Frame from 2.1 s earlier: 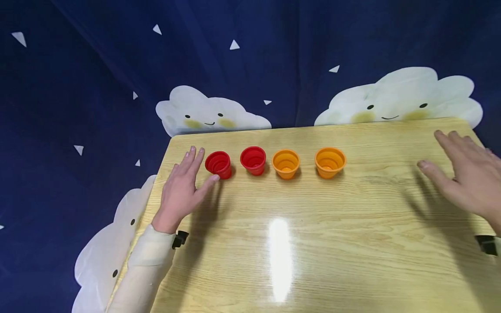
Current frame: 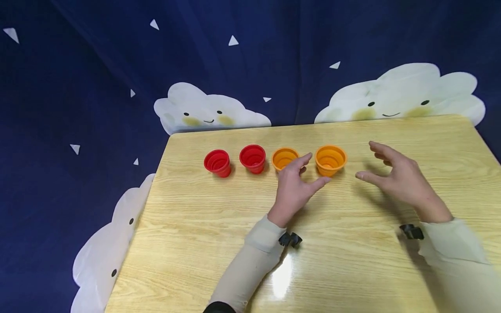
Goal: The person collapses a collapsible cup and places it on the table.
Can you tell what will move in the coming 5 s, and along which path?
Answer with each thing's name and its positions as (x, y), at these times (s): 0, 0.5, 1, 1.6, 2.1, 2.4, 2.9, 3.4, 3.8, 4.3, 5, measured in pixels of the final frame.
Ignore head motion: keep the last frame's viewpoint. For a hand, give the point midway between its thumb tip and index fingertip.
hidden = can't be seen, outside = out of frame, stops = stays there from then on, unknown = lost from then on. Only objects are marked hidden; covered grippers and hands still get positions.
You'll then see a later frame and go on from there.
orange collapsible cup: (330, 161) (330, 161) (330, 161) (331, 159) (333, 156) (336, 155) (338, 154) (338, 156) (339, 158) stops
left hand: (322, 166) (326, 164) (324, 162) (326, 160) (329, 156) stops
right hand: (365, 157) (354, 161) (344, 162) (341, 162) (342, 158) (345, 156) (348, 154) (352, 150) stops

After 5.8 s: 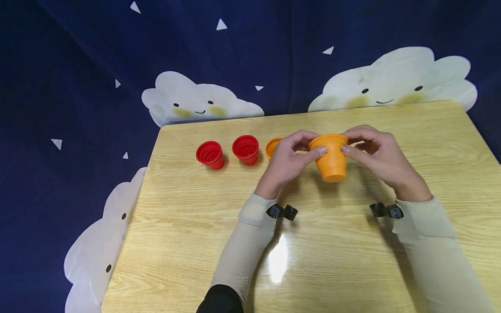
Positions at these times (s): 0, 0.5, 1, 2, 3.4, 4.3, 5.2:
orange collapsible cup: (330, 156) (332, 160) (332, 154) (340, 143) (336, 138) (332, 137) (326, 132)
left hand: (325, 144) (328, 148) (326, 144) (323, 155) (332, 157) (332, 151) (326, 144)
right hand: (343, 143) (339, 147) (337, 142) (345, 132) (347, 126) (346, 126) (345, 140)

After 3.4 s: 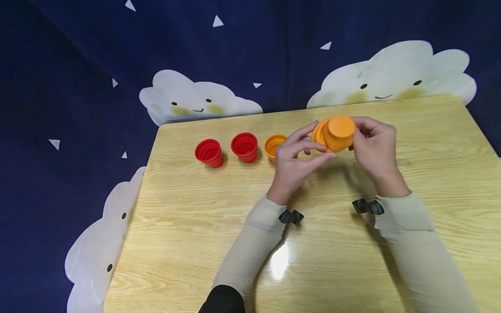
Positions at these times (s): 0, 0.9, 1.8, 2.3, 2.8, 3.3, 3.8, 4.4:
orange collapsible cup: (335, 134) (331, 133) (324, 128) (326, 126) (325, 126) (327, 128) stops
left hand: (330, 153) (330, 147) (324, 140) (328, 141) (325, 139) (328, 141) (325, 139) (317, 126)
right hand: (345, 122) (345, 122) (343, 136) (340, 132) (338, 138) (340, 135) (340, 133) (346, 124)

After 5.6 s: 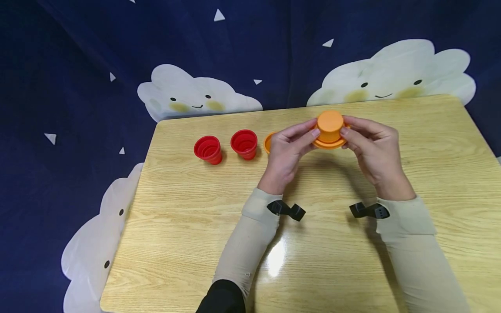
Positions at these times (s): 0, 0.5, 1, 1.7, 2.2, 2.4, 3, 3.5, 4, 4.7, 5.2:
left hand: (319, 126) (323, 130) (323, 128) (327, 136) (330, 134) (329, 133) (324, 134) (319, 129) (321, 130) (326, 135) (322, 132)
right hand: (345, 123) (345, 124) (343, 126) (344, 123) (344, 119) (343, 122) (342, 125) (341, 122) (340, 124) (337, 128) (336, 130)

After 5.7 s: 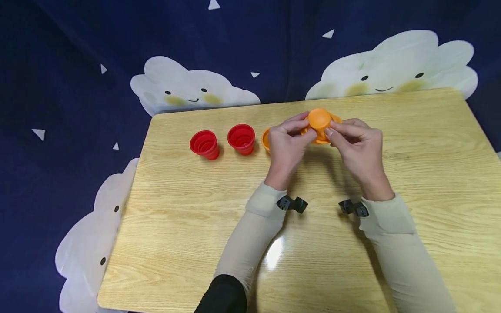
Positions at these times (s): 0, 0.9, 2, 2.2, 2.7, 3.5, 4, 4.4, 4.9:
left hand: (316, 124) (324, 130) (319, 129) (321, 132) (319, 133) (325, 136) (315, 134) (317, 134) (315, 129)

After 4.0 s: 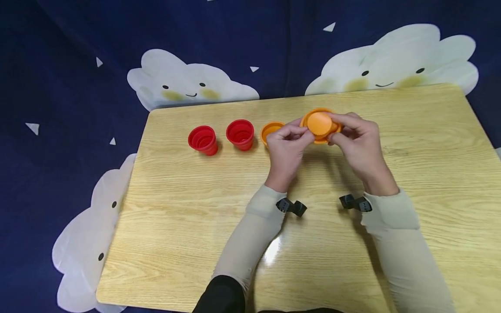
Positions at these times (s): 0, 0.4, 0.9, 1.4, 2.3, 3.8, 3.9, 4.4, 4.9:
orange collapsible cup: (320, 125) (320, 124) (318, 121) (318, 123) (320, 126) (326, 131) (326, 131) (324, 134) (321, 142)
right hand: (328, 123) (331, 119) (330, 117) (329, 121) (328, 123) (332, 124) (333, 126) (333, 128) (329, 134)

